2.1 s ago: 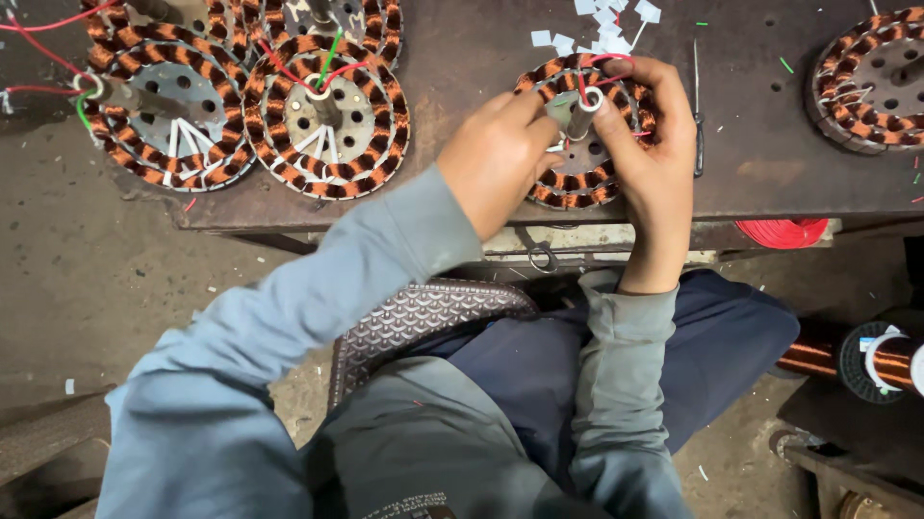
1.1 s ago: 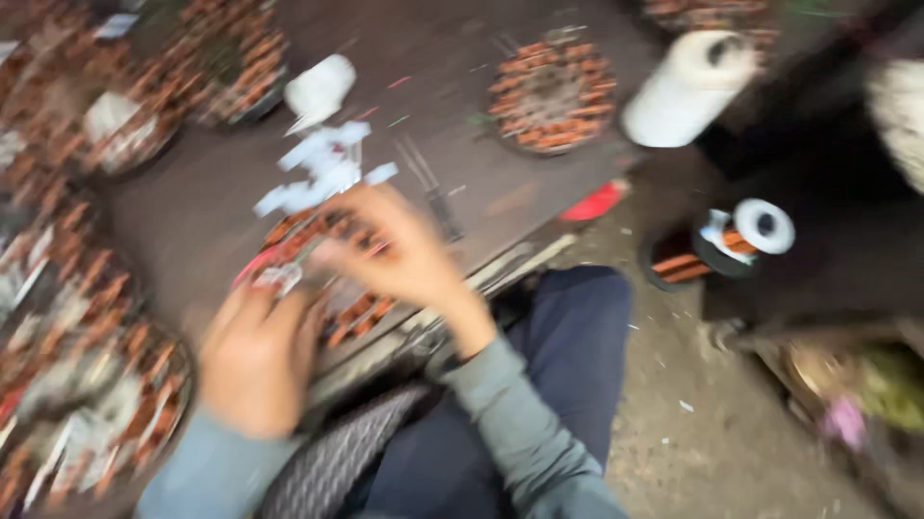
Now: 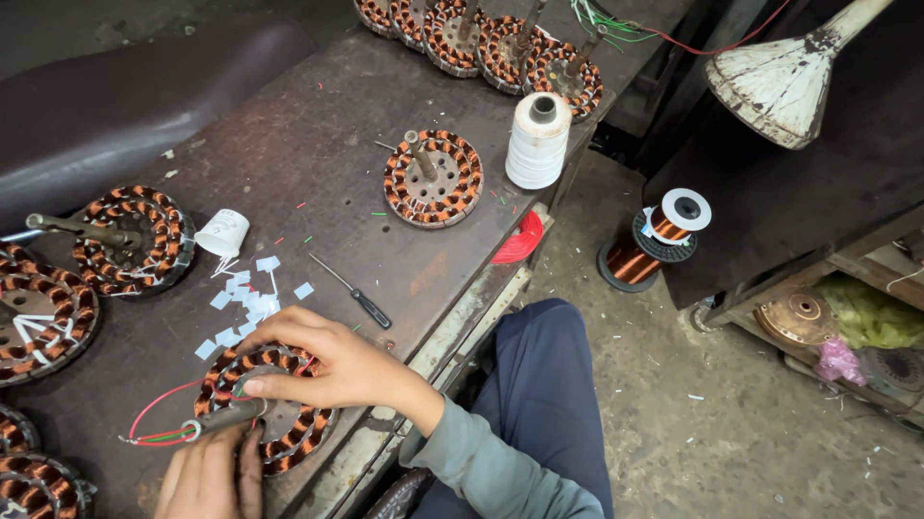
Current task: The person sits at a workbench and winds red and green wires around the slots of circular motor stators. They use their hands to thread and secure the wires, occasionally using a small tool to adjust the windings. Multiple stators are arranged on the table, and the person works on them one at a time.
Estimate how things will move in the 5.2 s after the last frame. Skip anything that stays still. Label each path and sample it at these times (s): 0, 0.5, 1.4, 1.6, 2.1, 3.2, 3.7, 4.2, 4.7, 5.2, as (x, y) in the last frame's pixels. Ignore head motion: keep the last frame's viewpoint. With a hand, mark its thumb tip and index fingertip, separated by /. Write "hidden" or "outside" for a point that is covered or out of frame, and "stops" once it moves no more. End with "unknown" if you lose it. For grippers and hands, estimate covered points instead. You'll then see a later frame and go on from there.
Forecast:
left hand: (250, 439)/(239, 420) (235, 440)/(234, 418) (237, 438)/(219, 416) (235, 431)/(214, 420) (234, 433)/(215, 426) (246, 436)/(222, 435) (249, 439)/(237, 429) (236, 446)/(237, 425) (246, 439)/(216, 419) (250, 446)/(230, 427)

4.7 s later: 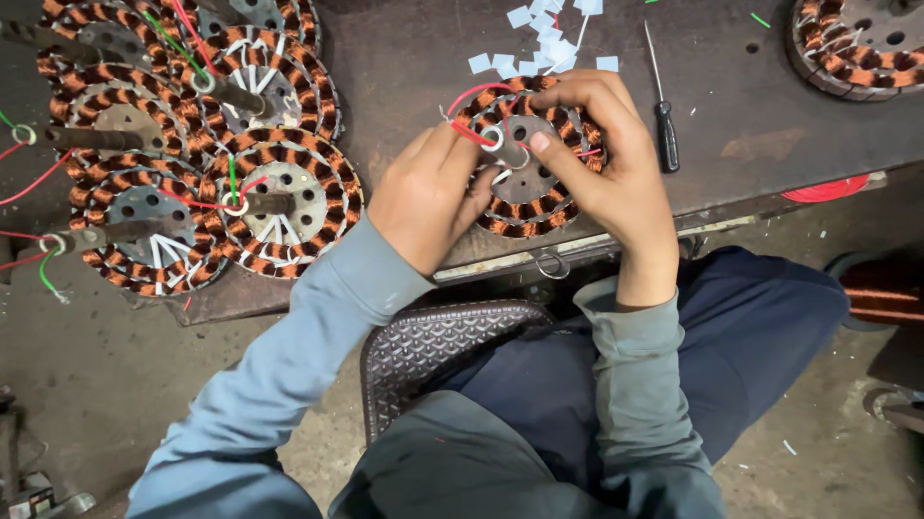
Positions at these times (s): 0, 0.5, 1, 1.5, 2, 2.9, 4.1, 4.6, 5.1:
left hand: (488, 178)/(486, 137) (490, 186)/(495, 156) (485, 193)/(507, 169) (502, 179)/(499, 137) (511, 174)/(503, 151) (509, 173)/(497, 142) (512, 201)/(505, 181) (510, 188)/(500, 175) (512, 188)/(500, 168)

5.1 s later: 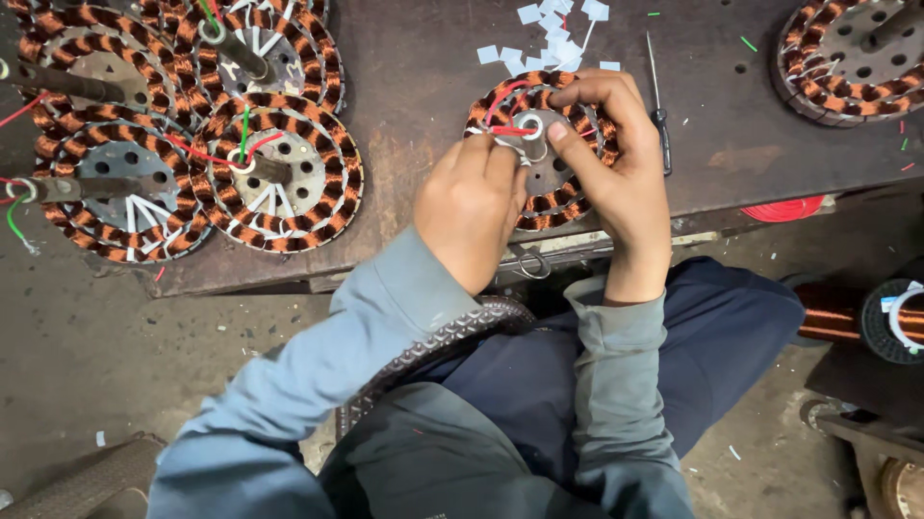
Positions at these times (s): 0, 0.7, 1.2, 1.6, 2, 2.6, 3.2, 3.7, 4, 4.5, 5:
copper-wound stator with red and green leads: (541, 151) (540, 149) (558, 158) (556, 152) (547, 140) (544, 148) (544, 151) (554, 157) (567, 168) (563, 163) (560, 164)
loose red wire: (502, 89) (502, 89) (574, 108) (696, 167) (813, 357) (651, 33) (658, 57) stops
left hand: (520, 177)/(512, 155) (524, 162)/(513, 142) (574, 154)/(579, 120) (614, 162)/(621, 151) (626, 163)/(637, 149) (637, 149)/(631, 122) (643, 149)/(634, 127) (641, 163)/(638, 143) (617, 129)/(620, 117) (626, 141)/(628, 126) (612, 178)/(619, 153)
right hand: (550, 133)/(561, 108) (551, 130)/(559, 100) (596, 150)/(587, 91) (770, 177)/(731, 210) (917, 236)/(878, 250) (721, 120)/(718, 101) (687, 136)/(681, 161) (661, 164)/(674, 152) (694, 169)/(688, 158) (708, 162)/(701, 148) (766, 192)/(776, 174)

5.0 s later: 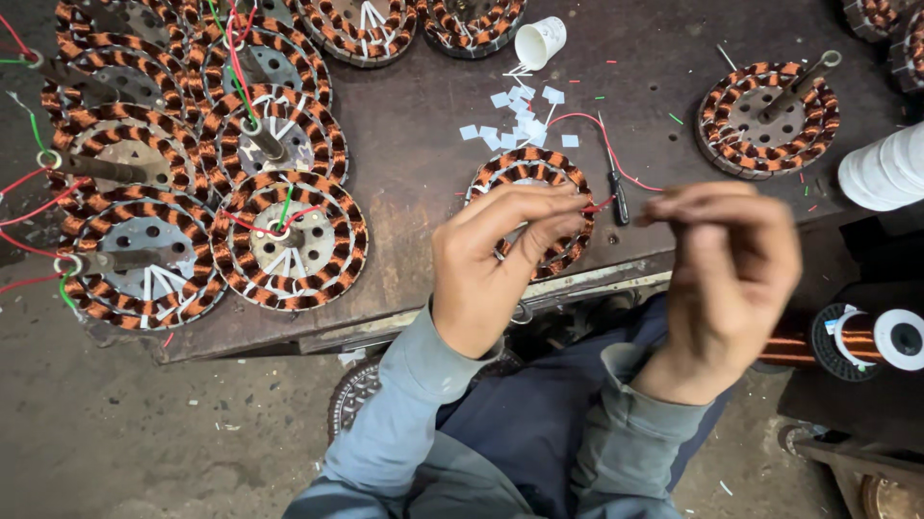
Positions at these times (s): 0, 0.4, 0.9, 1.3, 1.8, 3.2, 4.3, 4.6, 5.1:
copper-wound stator with red and green leads: (530, 213) (532, 212) (516, 182) (417, 68) (403, 73) (401, 67) (392, 67) (389, 63) (353, 68)
left hand: (572, 222)/(574, 203) (501, 247)/(508, 236) (458, 250)/(447, 260) (453, 238)/(444, 255) (459, 235)/(447, 251) (466, 231)/(453, 246) (470, 233)/(459, 235) (461, 228)/(451, 229) (451, 243)/(442, 244)
right hand: (687, 226)/(692, 212) (536, 226)/(543, 199) (522, 167)/(527, 172) (404, 51)/(413, 55) (393, 59)/(397, 55) (376, 78)/(355, 55) (388, 50)/(390, 40) (382, 73)/(407, 1) (607, 180)/(616, 176)

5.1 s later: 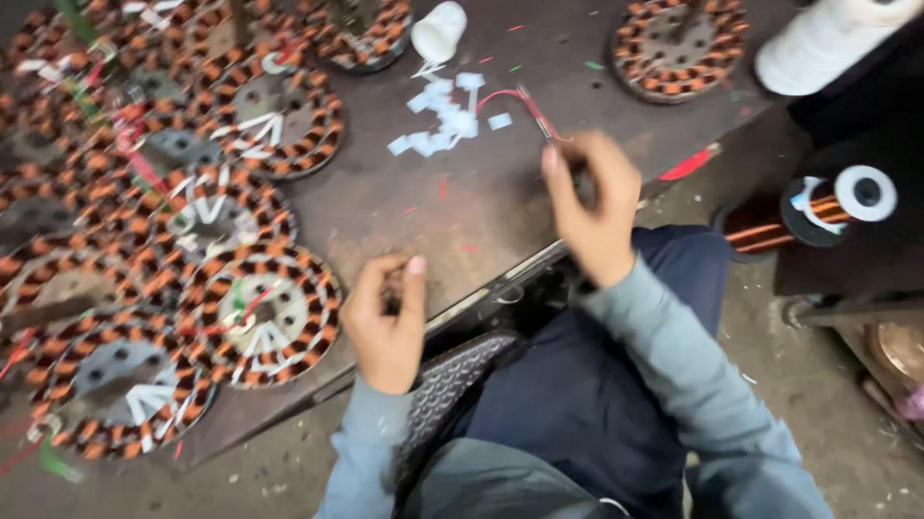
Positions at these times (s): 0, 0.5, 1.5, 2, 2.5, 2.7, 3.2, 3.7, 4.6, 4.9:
copper-wound stator without leads: (679, 43) (679, 43) (683, 55) (683, 40) (501, 206) (440, 224) (416, 210) stops
left hand: (416, 266)/(408, 269) (675, 153)/(660, 89) (741, 12)/outside (721, 1)/outside (536, 167)/(514, 128) (466, 189)/(438, 157) (430, 279)/(391, 240) (361, 308)/(345, 290) (455, 297)/(392, 251) (448, 276)/(430, 265)
right hand: (549, 157)/(556, 151) (532, 277)/(535, 259) (512, 265)/(514, 257) (513, 259)/(513, 246) (515, 264)/(508, 246) (506, 257)/(505, 247) (513, 259)/(509, 244) (511, 257)/(517, 254) (503, 261)/(510, 255) (503, 260)/(517, 261)

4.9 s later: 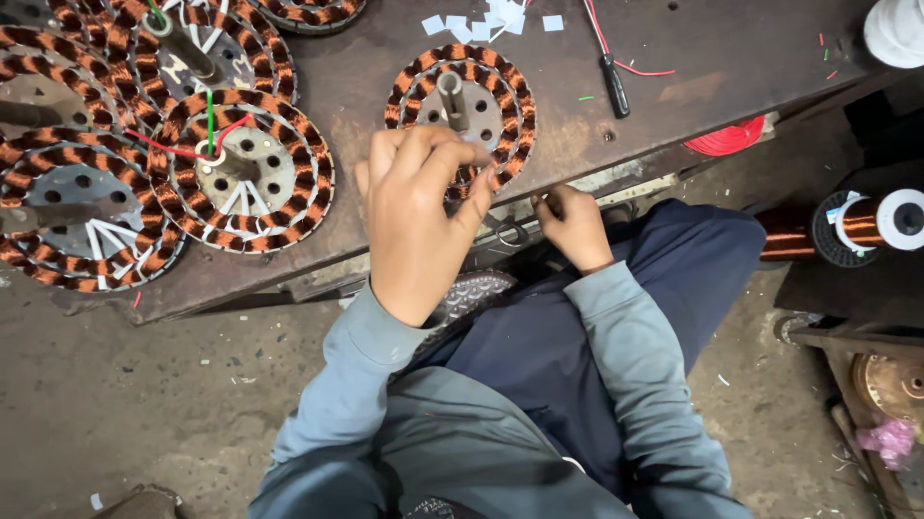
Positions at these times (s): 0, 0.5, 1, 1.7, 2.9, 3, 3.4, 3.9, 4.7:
left hand: (493, 182)/(478, 164) (480, 235)/(455, 209) (466, 172)/(457, 152) (485, 176)/(457, 112) (718, 403)/(716, 392) (756, 370)/(751, 365) (740, 278)/(739, 275) (722, 203)/(719, 202) (706, 216)/(703, 217)
right hand: (534, 200)/(548, 205) (531, 200)/(545, 205) (520, 242)/(513, 210) (523, 246)/(516, 215) (782, 219)/(784, 219) (856, 238)/(854, 238) outside outside outside

